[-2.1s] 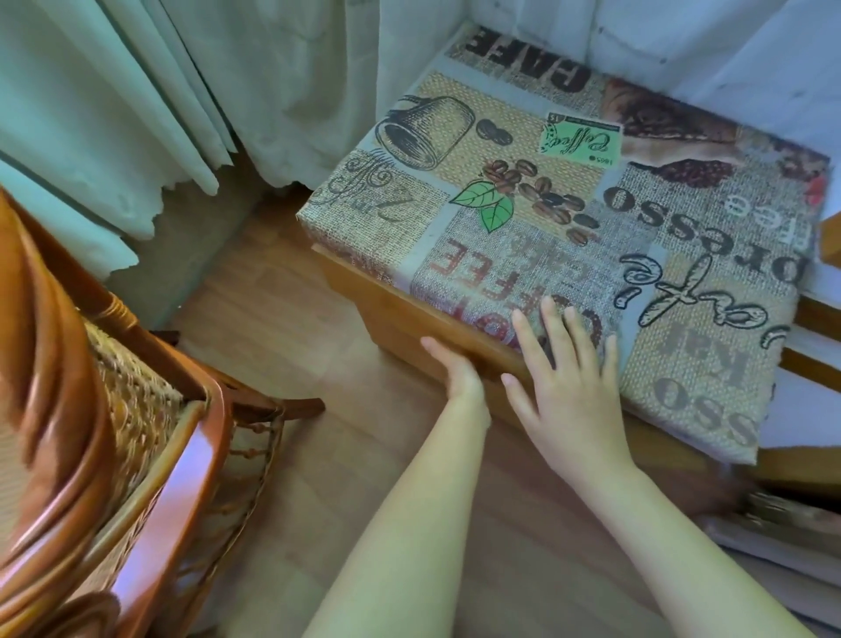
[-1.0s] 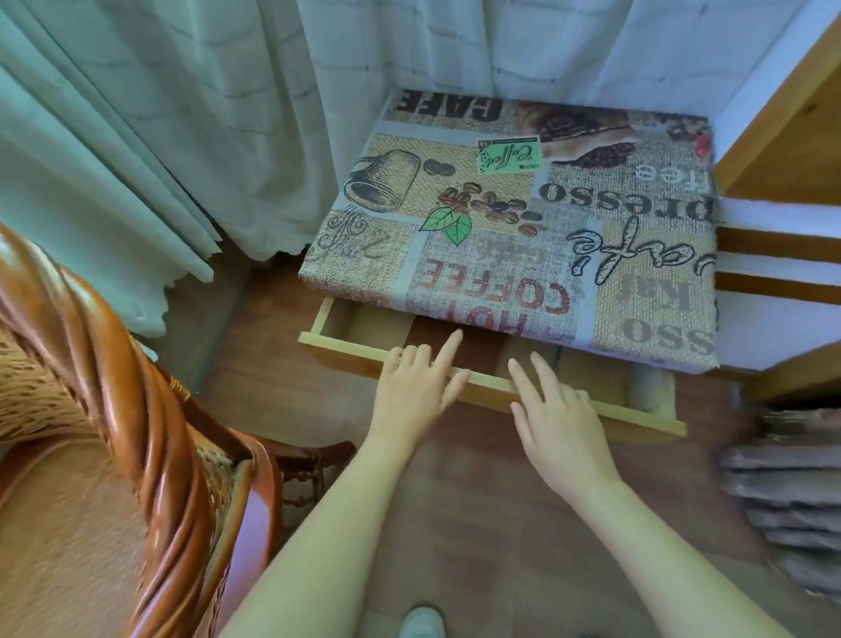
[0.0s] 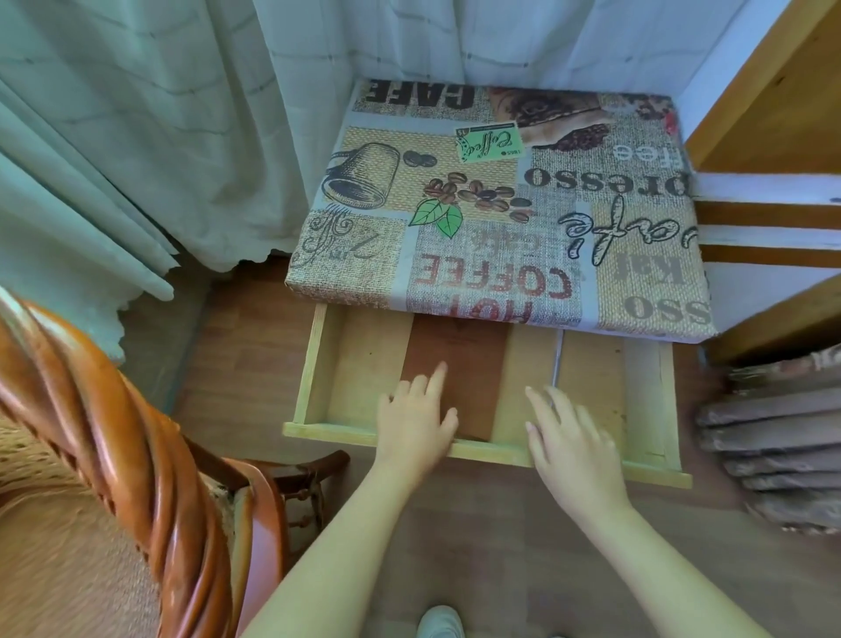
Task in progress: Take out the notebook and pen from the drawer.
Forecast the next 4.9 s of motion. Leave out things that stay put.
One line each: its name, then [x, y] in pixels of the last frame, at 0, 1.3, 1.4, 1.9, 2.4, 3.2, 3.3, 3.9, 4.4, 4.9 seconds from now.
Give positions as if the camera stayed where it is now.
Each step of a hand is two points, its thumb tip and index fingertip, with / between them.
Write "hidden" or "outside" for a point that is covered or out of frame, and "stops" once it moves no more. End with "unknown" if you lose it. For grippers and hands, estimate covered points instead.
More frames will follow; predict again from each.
brown notebook: [457, 368] [476, 372] [476, 372] [482, 377] [487, 385] [516, 369] [516, 321] [521, 219] stops
white pen: [557, 362] [523, 368] [524, 367] [533, 370] [543, 375] [594, 342] [590, 300] [577, 199] [587, 229] [587, 229]
left hand: [452, 402]/[442, 358] [486, 390]/[437, 344] [477, 386]/[429, 342] [457, 375]/[432, 332] [460, 383]/[430, 335] [491, 394]/[442, 305] [494, 355]/[444, 269] [526, 249]/[478, 188] [492, 262]/[470, 226] [487, 398]/[456, 353]
right hand: [535, 433]/[536, 399] [505, 387]/[521, 352] [500, 384]/[527, 351] [506, 377]/[535, 345] [507, 388]/[536, 352] [542, 391]/[586, 337] [539, 341]/[581, 292] [548, 232]/[567, 197] [503, 264]/[508, 234] [484, 286]/[500, 249]

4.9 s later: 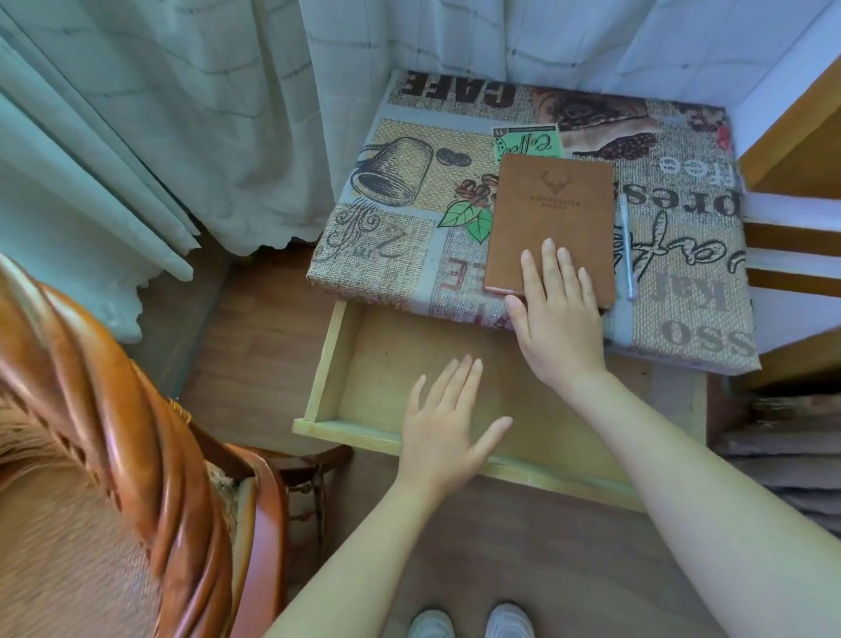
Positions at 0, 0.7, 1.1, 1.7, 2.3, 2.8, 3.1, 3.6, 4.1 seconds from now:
wooden drawer: [506, 408] [506, 408] [510, 380] [512, 353] [512, 353] [512, 353] hidden hidden hidden
brown notebook: [552, 229] [552, 229] [552, 229] [552, 229] [552, 229] [554, 220] [550, 237] [554, 238] [530, 235]
white pen: [627, 246] [627, 246] [627, 246] [627, 246] [627, 246] [627, 246] [623, 233] [617, 264] [592, 227]
left hand: [506, 413]/[476, 362] [526, 474]/[496, 380] [535, 408]/[487, 294] [505, 320]/[502, 280] [506, 322]/[510, 270] [562, 280]/[518, 237] [558, 245]/[523, 191] [541, 221]/[512, 191] [515, 216]/[488, 185]
right hand: [513, 295]/[532, 258] [512, 300]/[536, 259] [513, 302]/[536, 259] [519, 305]/[537, 265] [523, 316]/[538, 272] [569, 282]/[561, 267] [611, 246]/[621, 220] [606, 246]/[623, 231] [595, 225]/[595, 228]

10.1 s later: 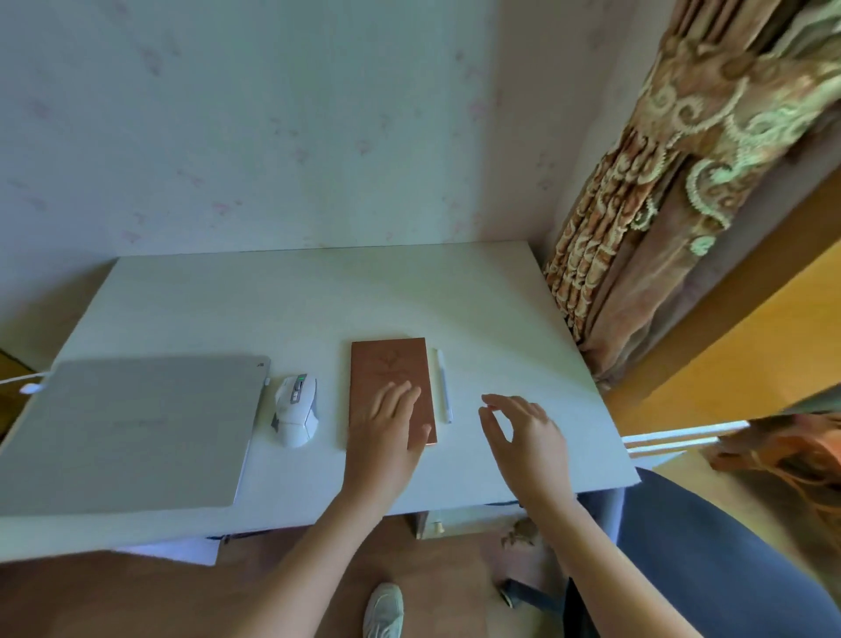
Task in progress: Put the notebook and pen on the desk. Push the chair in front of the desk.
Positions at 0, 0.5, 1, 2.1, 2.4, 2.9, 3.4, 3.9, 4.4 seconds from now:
black office chair: [716, 566] [716, 566] [716, 566] outside outside outside outside outside outside
left hand: [424, 426]/[416, 390] [517, 567]/[513, 505] outside outside outside outside unknown
right hand: [486, 411]/[485, 400] [632, 603]/[629, 564] outside outside outside outside unknown

